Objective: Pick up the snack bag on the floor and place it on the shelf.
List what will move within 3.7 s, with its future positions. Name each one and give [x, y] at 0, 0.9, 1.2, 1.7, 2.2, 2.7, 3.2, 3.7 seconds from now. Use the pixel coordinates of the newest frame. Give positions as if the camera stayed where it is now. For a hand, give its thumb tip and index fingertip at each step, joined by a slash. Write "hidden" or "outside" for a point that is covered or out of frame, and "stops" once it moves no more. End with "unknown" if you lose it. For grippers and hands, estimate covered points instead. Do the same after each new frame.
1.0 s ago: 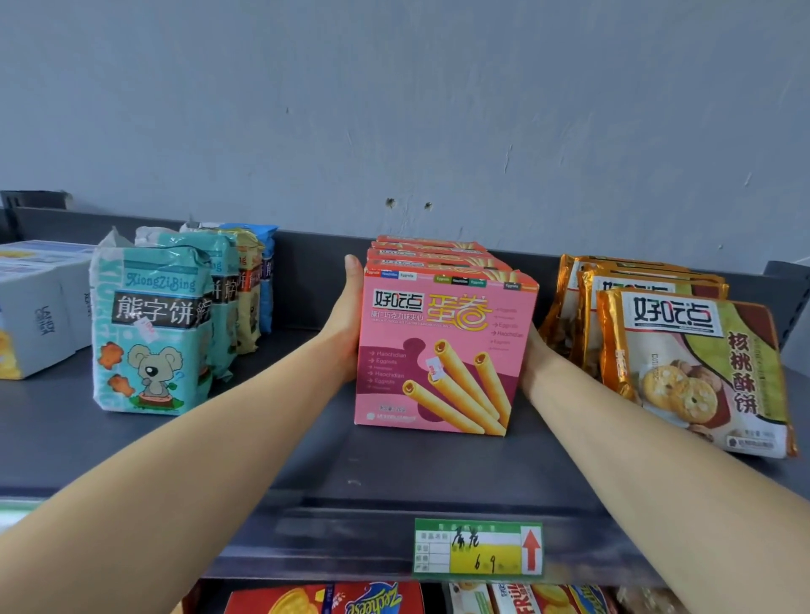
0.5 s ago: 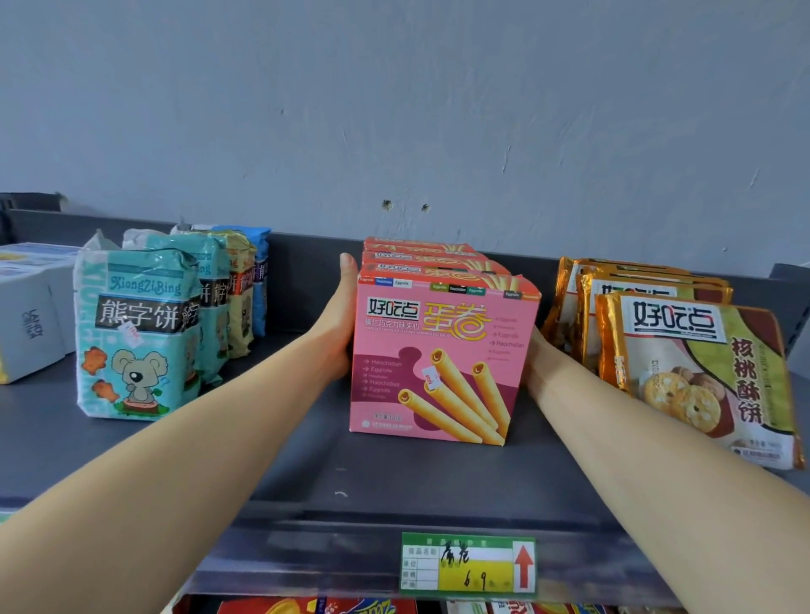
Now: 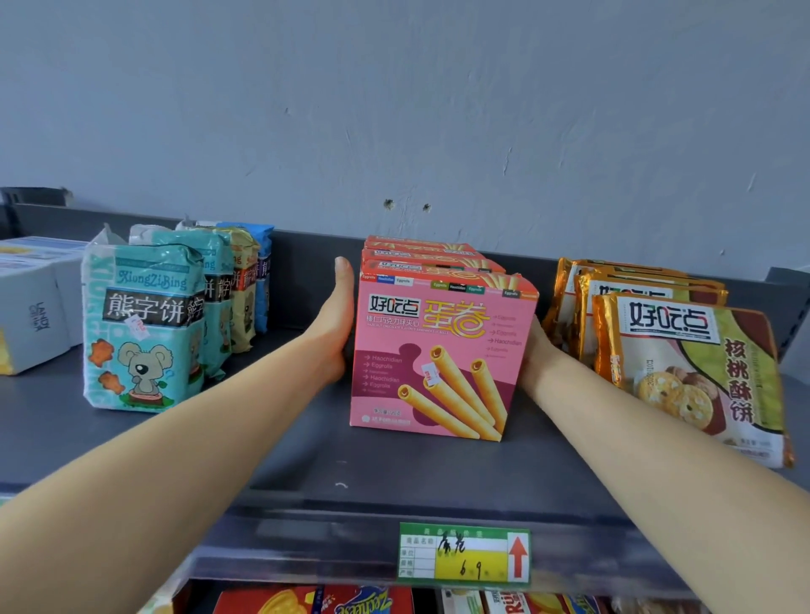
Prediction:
left hand: [344, 253]/[394, 305] [330, 217]/[371, 265] [412, 82]/[384, 105] [678, 225]/[594, 203] [646, 368]/[622, 318] [662, 382]/[635, 324] [647, 392]/[645, 342] [654, 388]/[644, 335]
right hand: [476, 297]/[469, 314] [555, 256]/[493, 276] [778, 166]/[682, 195] [788, 283]/[786, 289] [713, 369]/[715, 348] [725, 383]/[694, 341] [771, 285]/[673, 304] [768, 288]/[677, 308]

